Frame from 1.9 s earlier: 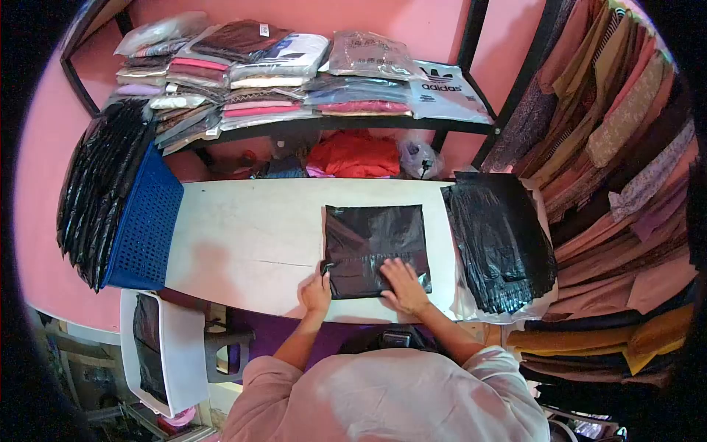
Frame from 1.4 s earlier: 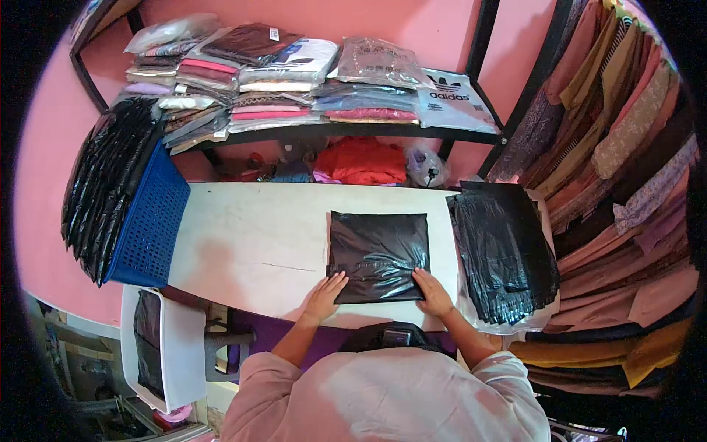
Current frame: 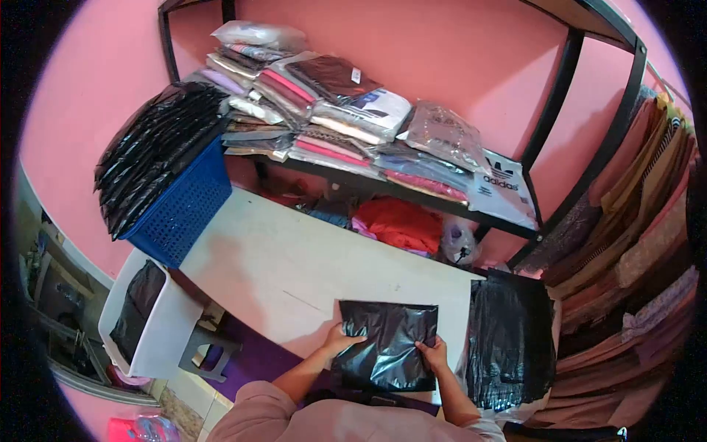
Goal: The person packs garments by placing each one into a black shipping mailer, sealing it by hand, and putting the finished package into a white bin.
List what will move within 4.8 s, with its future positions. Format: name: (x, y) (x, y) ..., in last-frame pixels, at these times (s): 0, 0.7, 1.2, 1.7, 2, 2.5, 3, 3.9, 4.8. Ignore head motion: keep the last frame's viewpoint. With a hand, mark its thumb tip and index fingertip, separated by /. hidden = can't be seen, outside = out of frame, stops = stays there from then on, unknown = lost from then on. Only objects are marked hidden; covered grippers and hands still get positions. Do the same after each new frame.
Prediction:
filled black shipping mailer: (387, 345) (323, 363) (254, 349) (177, 314) (139, 311) (124, 303) (145, 293) stops
left hand: (365, 339)/(359, 328) (295, 356)/(293, 349) (231, 335)/(231, 332) (155, 310)/(154, 305) (122, 306)/(122, 302) (113, 309)/(114, 307) (140, 309)/(139, 312) (136, 304)/(133, 297) unknown
right hand: (414, 344)/(422, 336) (357, 396)/(370, 397) (275, 369)/(286, 354) (191, 323)/(196, 310) (145, 317)/(151, 306) (131, 309)/(136, 299) (150, 313)/(149, 292) (222, 336)/(223, 320) (303, 364)/(330, 349)

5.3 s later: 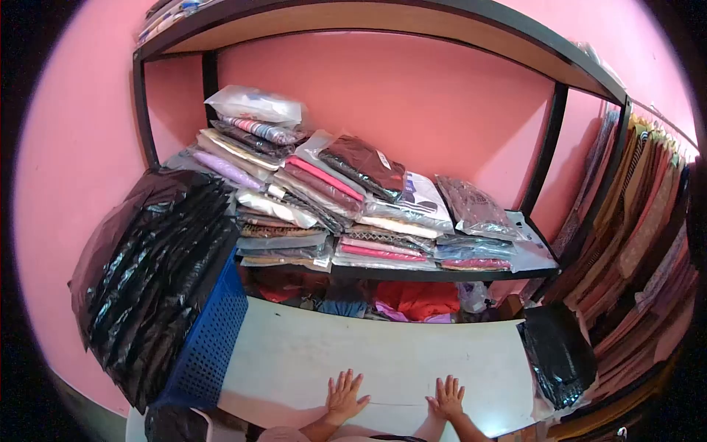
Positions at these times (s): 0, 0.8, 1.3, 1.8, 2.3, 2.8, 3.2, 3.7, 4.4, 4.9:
dark PLAY shirt in clear plastic: (362, 166) (362, 162) (389, 191) (412, 315) (411, 378) (463, 380) (471, 383) (472, 384) (413, 392) (423, 395)
black shipping mailer: (558, 354) (558, 354) (558, 354) (558, 354) (558, 354) (558, 354) (558, 354) (560, 355) (531, 361) (494, 367)
left hand: (370, 398)/(360, 375) (370, 388)/(360, 366) (370, 389)/(360, 367) (386, 331)/(381, 320) (385, 392)/(371, 386) (432, 390)/(421, 387) (438, 393)/(429, 394) (440, 397)/(433, 400) (375, 412)/(370, 413) (412, 402)/(398, 398)
right hand: (427, 398)/(442, 379) (377, 188)/(369, 164) (415, 220)/(401, 197) (443, 352)/(432, 341) (455, 392)/(465, 384) (504, 389)/(503, 388) (525, 385)/(526, 380) (548, 381)/(552, 373) (490, 390)/(489, 389) (497, 401)/(498, 384)

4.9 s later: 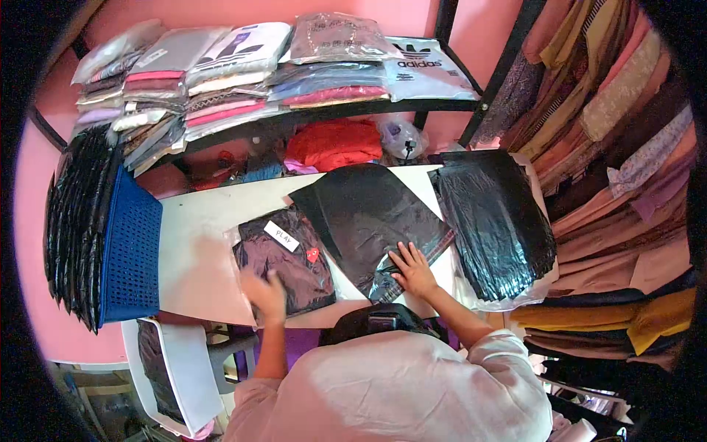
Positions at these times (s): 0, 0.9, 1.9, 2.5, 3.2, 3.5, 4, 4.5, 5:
dark PLAY shirt in clear plastic: (283, 263) (280, 265) (266, 260) (396, 225) (471, 278) (431, 294) (422, 282) (410, 288) (421, 279)
black shipping mailer: (373, 229) (352, 232) (352, 232) (352, 232) (382, 232) (384, 227) (378, 222) (387, 216) (381, 220)
left hand: (271, 272)/(251, 268) (244, 275)/(231, 273) (246, 252)/(262, 260) (313, 272)/(310, 266) (383, 266)/(382, 260) (375, 245)/(376, 239) (379, 245)/(377, 238) (385, 251)/(387, 242) (395, 256)/(404, 248)
right hand: (393, 275)/(390, 253) (306, 241)/(318, 216) (266, 266)/(278, 240) (405, 223)/(417, 219) (479, 282)/(482, 272) (451, 296)/(453, 285) (442, 287)/(444, 275) (422, 289)/(426, 277) (428, 266)/(435, 256)

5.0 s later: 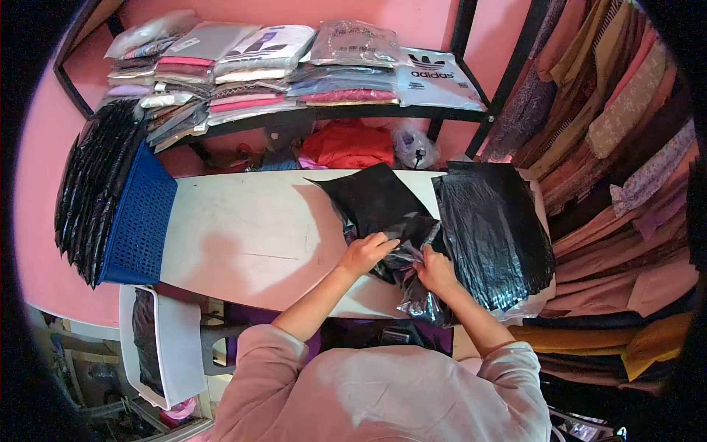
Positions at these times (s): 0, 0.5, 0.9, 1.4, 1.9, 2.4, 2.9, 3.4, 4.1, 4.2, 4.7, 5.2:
dark PLAY shirt in clear plastic: (411, 274) (393, 282) (380, 283) (379, 278) (368, 287) (375, 305) (375, 274) (375, 260) hidden hidden hidden hidden
black shipping mailer: (376, 210) (360, 218) (346, 219) (320, 217) (346, 221) (370, 235) (371, 210) (374, 202) (370, 210) (364, 194) (376, 243) (375, 243)
left hand: (387, 249)/(396, 241) (394, 263)/(401, 256) (360, 263)/(367, 256) (345, 264)/(345, 256) (332, 274)/(337, 266) (337, 286)/(333, 268) (331, 254)/(331, 242) (327, 230)/(337, 234) (298, 173)/(292, 196) (291, 166)/(288, 188) (327, 291)/(318, 289) (348, 251)/(345, 248)
right hand: (419, 263)/(426, 254) (398, 265)/(407, 257) (378, 264)/(387, 251) (398, 228)/(407, 214) (417, 251)/(413, 245) (424, 292)/(421, 283) (423, 256)/(422, 253) (419, 241)/(409, 244) (455, 160)/(460, 167) (456, 155)/(462, 163) (426, 297)/(433, 293) (408, 247)/(417, 238)

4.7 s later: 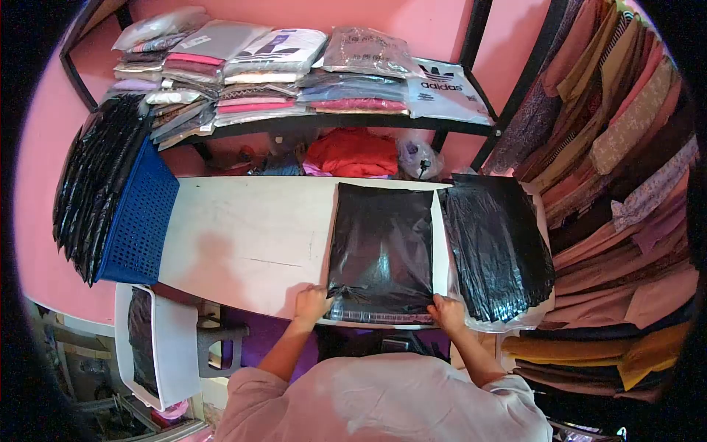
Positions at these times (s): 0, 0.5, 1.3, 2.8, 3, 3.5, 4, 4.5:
black shipping mailer: (382, 253) (382, 255) (382, 249) (384, 248) (384, 248) (384, 247) (385, 246) (388, 234)
left hand: (331, 300)/(322, 298) (354, 261)/(351, 258) (382, 233)/(372, 213) (332, 297)/(332, 296) (336, 284)/(330, 291) (336, 283)/(330, 291) (348, 305)/(354, 286) (332, 276)/(335, 267)
right hand: (429, 308)/(436, 304) (415, 258)/(423, 250) (386, 227)/(402, 208) (435, 296)/(436, 300) (428, 280)/(433, 287) (396, 311)/(388, 292) (421, 301)/(417, 282) (437, 270)/(440, 261)

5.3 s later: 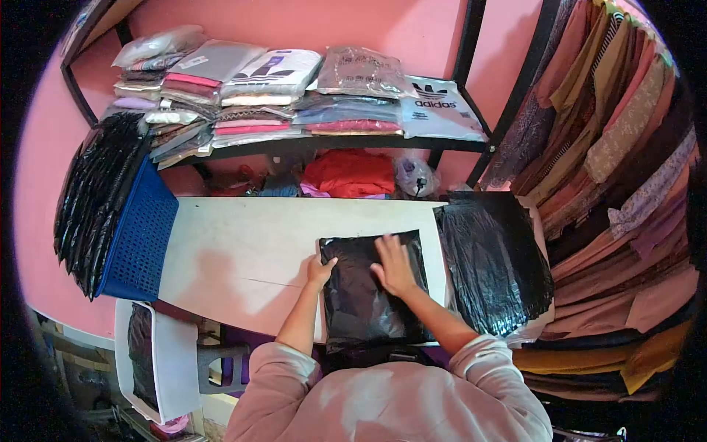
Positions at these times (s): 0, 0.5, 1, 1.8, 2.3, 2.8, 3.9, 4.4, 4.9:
black shipping mailer: (373, 291) (377, 290) (375, 299) (286, 372) (205, 362) (151, 356) (131, 383) (140, 383) (140, 375)
left hand: (335, 255)/(329, 257) (337, 249)/(334, 252) (334, 267)/(329, 262) (239, 363)/(242, 359) (171, 363)/(174, 358) (131, 360)/(133, 356) (126, 374)/(114, 377) (146, 379)/(130, 365) (145, 378)/(139, 374)
right hand: (374, 267)/(382, 241) (407, 256)/(422, 240) (422, 328)/(427, 321) (332, 371)/(328, 367) (233, 353)/(233, 347) (160, 350)/(162, 341) (136, 385)/(125, 363) (154, 389)/(147, 366) (240, 390)/(246, 378)

